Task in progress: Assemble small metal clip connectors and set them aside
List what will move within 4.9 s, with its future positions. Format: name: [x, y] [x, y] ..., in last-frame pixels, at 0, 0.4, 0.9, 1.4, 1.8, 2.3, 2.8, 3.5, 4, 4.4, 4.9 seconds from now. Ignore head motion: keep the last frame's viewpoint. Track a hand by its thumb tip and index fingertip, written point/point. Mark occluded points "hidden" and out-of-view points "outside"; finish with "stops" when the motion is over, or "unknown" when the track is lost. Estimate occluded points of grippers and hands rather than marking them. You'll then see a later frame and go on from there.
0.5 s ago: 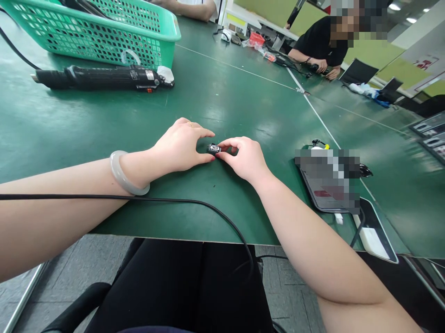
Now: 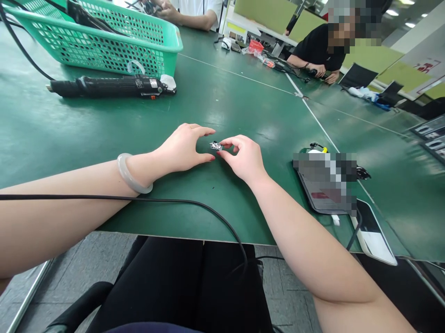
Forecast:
small metal clip connector: [216, 145] [205, 144] [112, 119] [95, 115] hidden hidden hidden hidden hidden hidden hidden
small metal clip connector: hidden hidden hidden hidden hidden hidden [102, 131] [100, 120] [160, 127] [204, 132] [202, 135]
left hand: [216, 157]/[215, 133] [215, 146]/[220, 148] [138, 123]/[130, 129] [107, 121]/[103, 123] [98, 119]/[101, 120] [107, 125]/[104, 120] [104, 120]/[106, 119] [105, 113]/[110, 116] [217, 117]/[222, 125] [205, 113]/[210, 127] [206, 115]/[208, 131]
right hand: [220, 151]/[218, 146] [209, 151]/[211, 147] [214, 149]/[217, 144] [216, 146]/[216, 145] [216, 146]/[215, 146] [217, 147]/[215, 146] [217, 147]/[215, 146] [216, 148]/[214, 148] [225, 146]/[218, 147] [234, 148]/[225, 146] [213, 155]/[210, 150]

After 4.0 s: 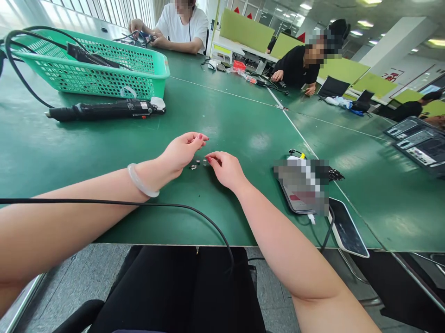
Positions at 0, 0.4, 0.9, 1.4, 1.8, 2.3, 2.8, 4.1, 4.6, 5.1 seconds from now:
small metal clip connector: [151, 145] [190, 148] [189, 151] [193, 152] [204, 156] [205, 157] [205, 158] [202, 156] [205, 155] [204, 153]
left hand: [200, 135]/[206, 141] [190, 132]/[195, 144] [191, 133]/[193, 147] [193, 149]/[202, 148] [204, 152]/[208, 152] [208, 157]/[215, 153] [208, 158]/[215, 153] [205, 153]/[205, 150] stops
right hand: [210, 158]/[204, 159] [219, 160]/[211, 158] [200, 167]/[197, 163] [211, 160]/[206, 161] [209, 155]/[207, 157] stops

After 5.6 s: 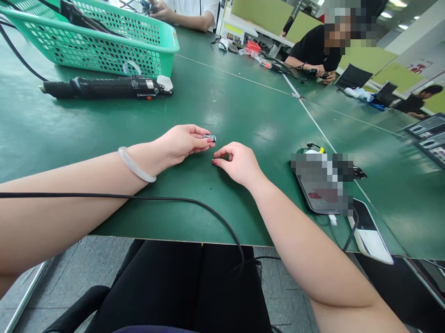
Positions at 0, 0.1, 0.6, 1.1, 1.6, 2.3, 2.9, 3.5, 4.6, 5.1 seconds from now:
small metal clip connector: [209, 138] [210, 140] [217, 148] [216, 143] [210, 138] [218, 148] [219, 147] [218, 145] stops
tiny metal contact piece: [213, 161] [214, 160] [220, 145] hidden hidden hidden hidden hidden hidden hidden
left hand: [212, 142]/[210, 135] [214, 145]/[211, 137] [220, 156]/[216, 146] [219, 148]/[213, 140] [217, 143]/[210, 136] [221, 147]/[222, 146] [222, 146]/[223, 146] [219, 145]/[220, 144] [220, 146]/[214, 142] [220, 148]/[214, 142]
right hand: [214, 159]/[215, 157] [215, 159]/[214, 161] [222, 143]/[220, 148] [226, 140]/[223, 142] [217, 150]/[214, 154] [226, 141]/[218, 147] [229, 140]/[218, 145] [228, 141]/[218, 144] [223, 146]/[224, 152] [222, 146]/[224, 153]

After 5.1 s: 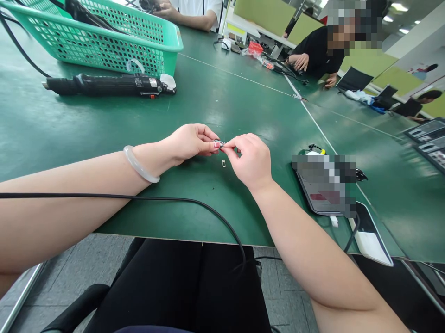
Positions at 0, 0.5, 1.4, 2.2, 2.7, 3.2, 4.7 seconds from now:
rectangular metal frame clip: [224, 164] [224, 164] [226, 159] [227, 159] [226, 150] hidden hidden
left hand: [223, 147]/[217, 141] [223, 146]/[217, 141] [223, 145]/[215, 139] [224, 151]/[217, 144] [225, 157]/[220, 148] [223, 157]/[220, 148] [227, 145]/[224, 140]
right hand: [225, 145]/[227, 153] [225, 150]/[227, 148] [231, 158]/[229, 162] [237, 158]/[232, 162] [231, 147]/[226, 153] [230, 148]/[226, 155] [221, 151]/[218, 148]

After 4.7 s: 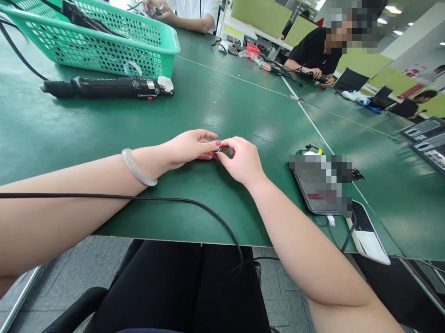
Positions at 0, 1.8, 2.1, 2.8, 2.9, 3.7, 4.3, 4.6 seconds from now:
left hand: [224, 146]/[221, 141] [116, 123]/[102, 117] [110, 126]/[95, 121] unknown
right hand: [218, 152]/[216, 149] [219, 148]/[218, 145] [219, 149]/[218, 145] [219, 150]/[217, 146] [219, 150]/[217, 146] [210, 163]/[208, 160] [219, 157]/[216, 161] [224, 146]/[224, 147]

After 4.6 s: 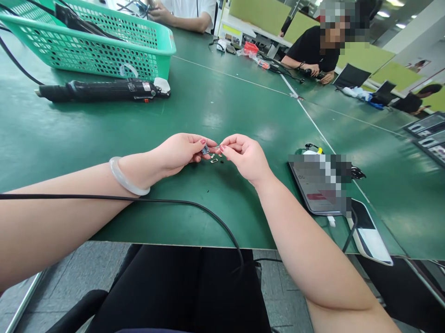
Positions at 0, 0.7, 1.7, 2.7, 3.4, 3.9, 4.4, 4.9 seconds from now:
left hand: [208, 142]/[217, 148] [218, 155]/[227, 147] [218, 159]/[229, 145] [208, 147]/[214, 139] [205, 146]/[210, 140] [209, 150]/[209, 141] [214, 153]/[212, 145] [208, 146]/[210, 140]
right hand: [221, 148]/[221, 149] [217, 143]/[219, 151] [215, 145]/[218, 154] [221, 151]/[221, 153] [218, 154]/[213, 154] [220, 148]/[216, 154] [216, 147]/[212, 152] [223, 153]/[221, 154]

